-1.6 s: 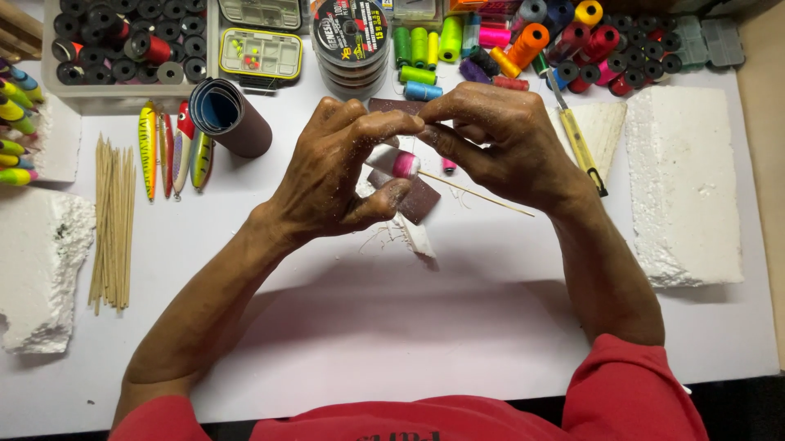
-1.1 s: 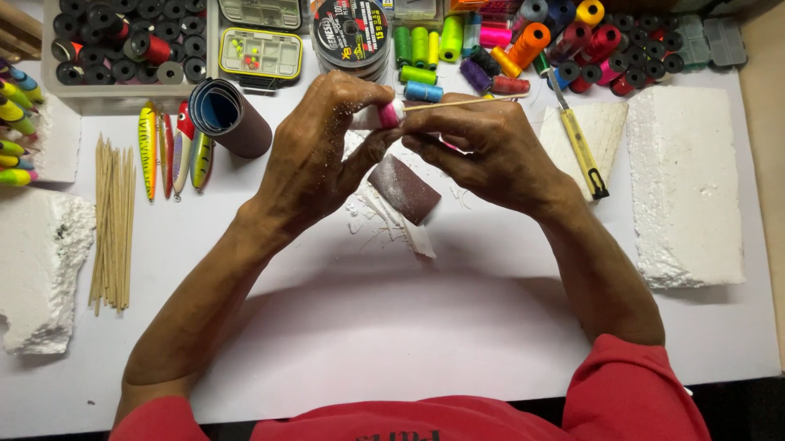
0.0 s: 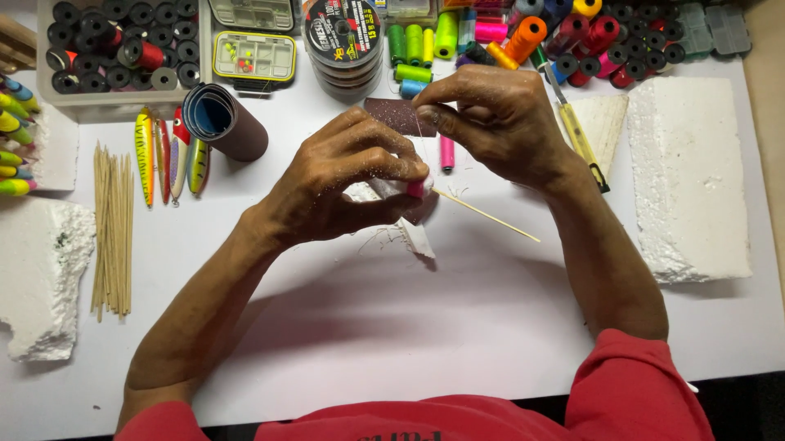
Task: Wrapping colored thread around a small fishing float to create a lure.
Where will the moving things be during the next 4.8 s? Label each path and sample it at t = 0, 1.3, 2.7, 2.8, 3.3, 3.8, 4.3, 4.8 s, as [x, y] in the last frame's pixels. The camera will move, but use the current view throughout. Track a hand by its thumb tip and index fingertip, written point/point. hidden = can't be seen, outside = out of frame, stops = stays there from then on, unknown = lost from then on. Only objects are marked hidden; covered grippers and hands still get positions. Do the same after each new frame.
white foam float with pink band on a wooden skewer: [416, 185] [400, 167] [378, 106] [382, 107] [377, 125] [366, 110] [381, 133] [393, 143]
left hand: [423, 197]/[422, 175] [401, 183]/[398, 150] [382, 121]/[376, 108] [383, 126]/[375, 108] [364, 138]/[371, 125] [359, 119]/[358, 110] [374, 147]/[373, 126] [389, 161]/[388, 147]
right hand: [420, 109]/[420, 106] [409, 121]/[406, 116] [414, 155]/[422, 133] [413, 136]/[410, 94] [451, 97]/[442, 104] [448, 143]/[453, 138] [400, 152]/[384, 125] [421, 112]/[422, 113]

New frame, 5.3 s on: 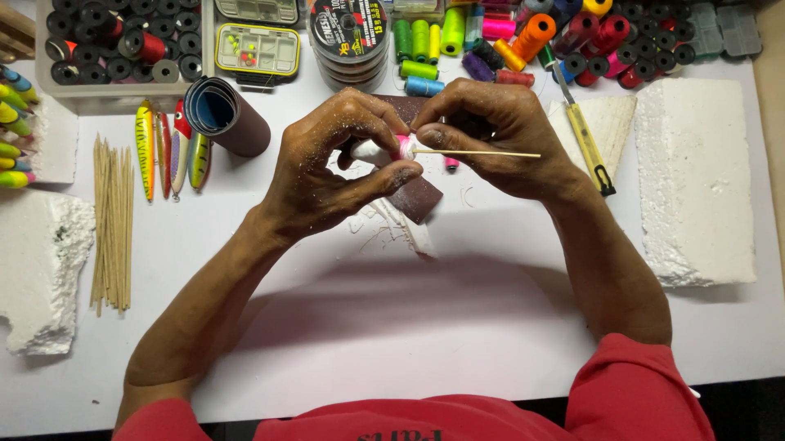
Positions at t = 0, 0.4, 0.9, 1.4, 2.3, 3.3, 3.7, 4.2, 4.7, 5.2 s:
white foam float with pink band on a wooden skewer: [402, 148] [412, 141] [408, 136] [403, 136] [374, 112] [387, 118] [382, 104] [405, 141] [407, 168] [390, 149]
left hand: [420, 167]/[395, 151] [389, 160]/[406, 147] [408, 150]/[408, 114] [403, 146]/[409, 118] [378, 110]/[378, 101] [379, 123]/[390, 98] [384, 114]/[380, 85] [398, 149]/[402, 134] [398, 177]/[402, 169] [385, 152]/[397, 129]
right hand: [419, 135]/[420, 132] [430, 125]/[429, 118] [431, 103]/[433, 102] [440, 95]/[447, 100] [483, 82]/[494, 77] [410, 116]/[407, 110] [399, 137]/[399, 132] [449, 106]/[424, 123] [437, 115]/[438, 108] [448, 93]/[451, 86]

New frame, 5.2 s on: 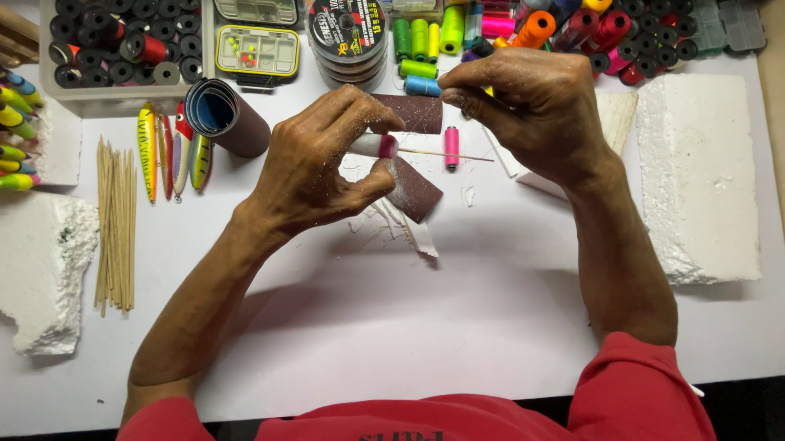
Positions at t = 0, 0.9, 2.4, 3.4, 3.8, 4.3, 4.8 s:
white foam float with pink band on a wooden skewer: [385, 147] [378, 154] [371, 136] [388, 127] [403, 166] [392, 162] [381, 161]
left hand: [380, 150]/[392, 127] [366, 162]/[391, 148] [376, 138]/[388, 118] [382, 137]/[396, 112] [395, 189]/[403, 104] [384, 166]/[402, 148] [369, 167]/[391, 150]
right hand: [443, 91]/[446, 83] [451, 71]/[457, 62] [401, 128]/[400, 124] [414, 126]/[410, 136] [419, 134]/[416, 127] [414, 126]/[416, 119] [429, 99]/[429, 95]

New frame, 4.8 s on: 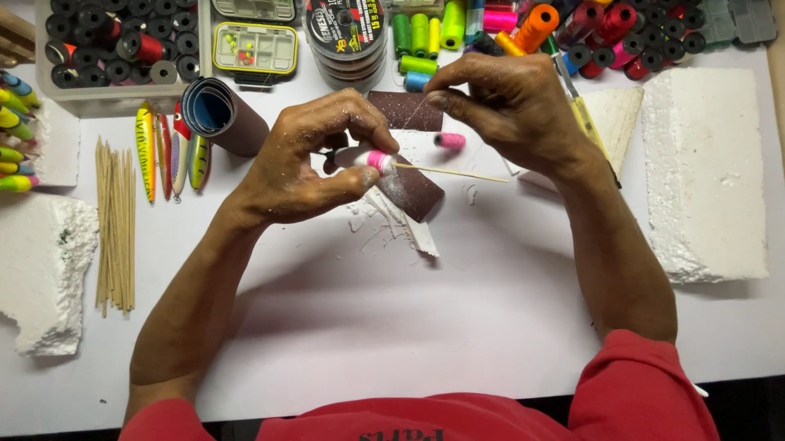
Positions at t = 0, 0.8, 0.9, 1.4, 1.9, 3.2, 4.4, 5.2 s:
white foam float with pink band on a wooden skewer: [379, 162] [350, 130] [359, 131] [364, 114] [377, 106] [399, 163] [367, 104] [392, 130]
small pink thread spool: [450, 142] [437, 165] stops
left hand: [367, 168]/[389, 151] [353, 133]/[359, 123] [362, 132]/[369, 124] [349, 116]/[368, 101] [385, 120]/[382, 89] [397, 168]/[403, 151] [377, 120]/[362, 89] [398, 140]/[393, 119]
right hand: [428, 98]/[428, 93] [461, 51]/[464, 51] [457, 71]/[448, 42] [397, 129]/[389, 119] [402, 147]/[393, 137] [440, 101]/[450, 89] [399, 145]/[384, 132] [466, 101]/[425, 121]

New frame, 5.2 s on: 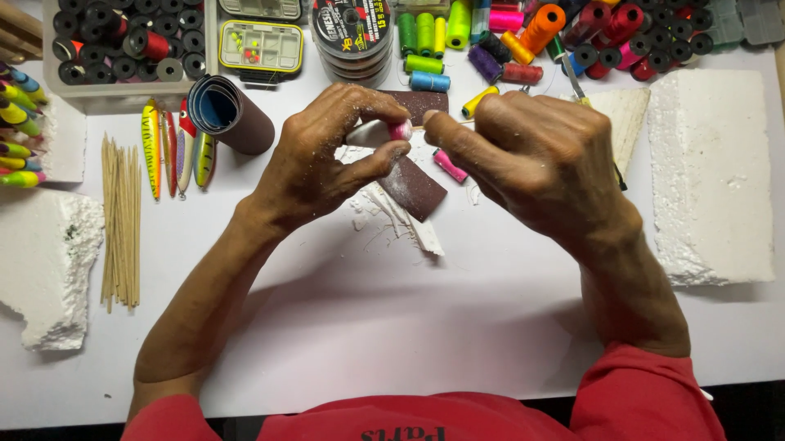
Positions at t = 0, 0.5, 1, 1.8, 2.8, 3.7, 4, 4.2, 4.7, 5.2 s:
white foam float with pink band on a wooden skewer: [399, 130] [366, 95] [376, 103] [363, 89] [362, 78] [360, 81] [364, 79] [359, 81] [363, 80] [369, 92]
left hand: [404, 139]/[399, 119] [373, 105]/[366, 79] [380, 113]/[373, 95] [362, 90]/[360, 79] [362, 101]/[361, 64] [370, 102]/[354, 71] [356, 88]/[382, 59] [371, 104]/[360, 71] [352, 91]/[381, 83] [361, 99]/[397, 89]
right hand: [473, 102]/[432, 121] [442, 153]/[455, 157] [415, 151]/[420, 95] [403, 137]/[392, 121] [411, 132]/[400, 120] [413, 130]/[402, 121] [416, 126]/[408, 119] [415, 127]/[402, 117] [421, 120]/[413, 107] [417, 122]/[406, 109]

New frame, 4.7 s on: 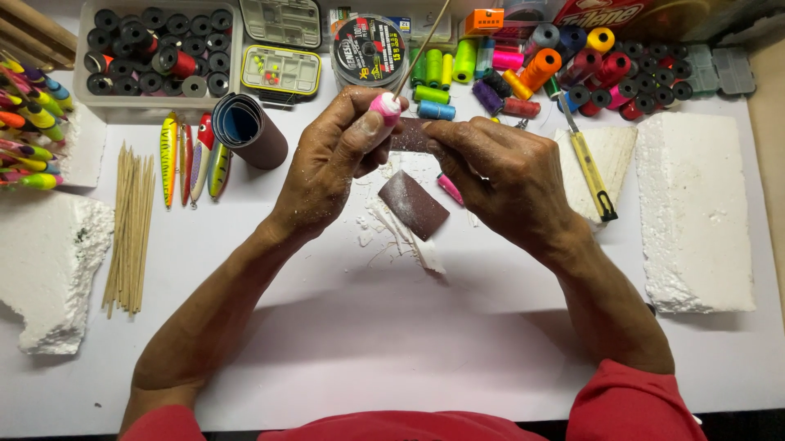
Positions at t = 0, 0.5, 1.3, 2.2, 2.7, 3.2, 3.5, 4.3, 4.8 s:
white foam float with pink band on a wooden skewer: [385, 108] [390, 118] [399, 117] [405, 116] [398, 134] [401, 148] [412, 168] [422, 167] [399, 128]
left hand: [376, 117]/[400, 110] [384, 124]/[414, 117] [393, 131]/[394, 110] [395, 129]/[412, 107] [398, 132]/[417, 141] [403, 145]/[421, 156] [415, 163]/[407, 173] [424, 170]/[425, 159] [397, 133]/[388, 117]
right hand: [435, 146]/[428, 133] [431, 147]/[422, 135] [430, 149]/[417, 136] [432, 144]/[422, 127] [450, 125]/[445, 113] [447, 126]/[446, 121] [445, 126]/[447, 120] [423, 155]/[420, 153] [427, 171]/[423, 166]

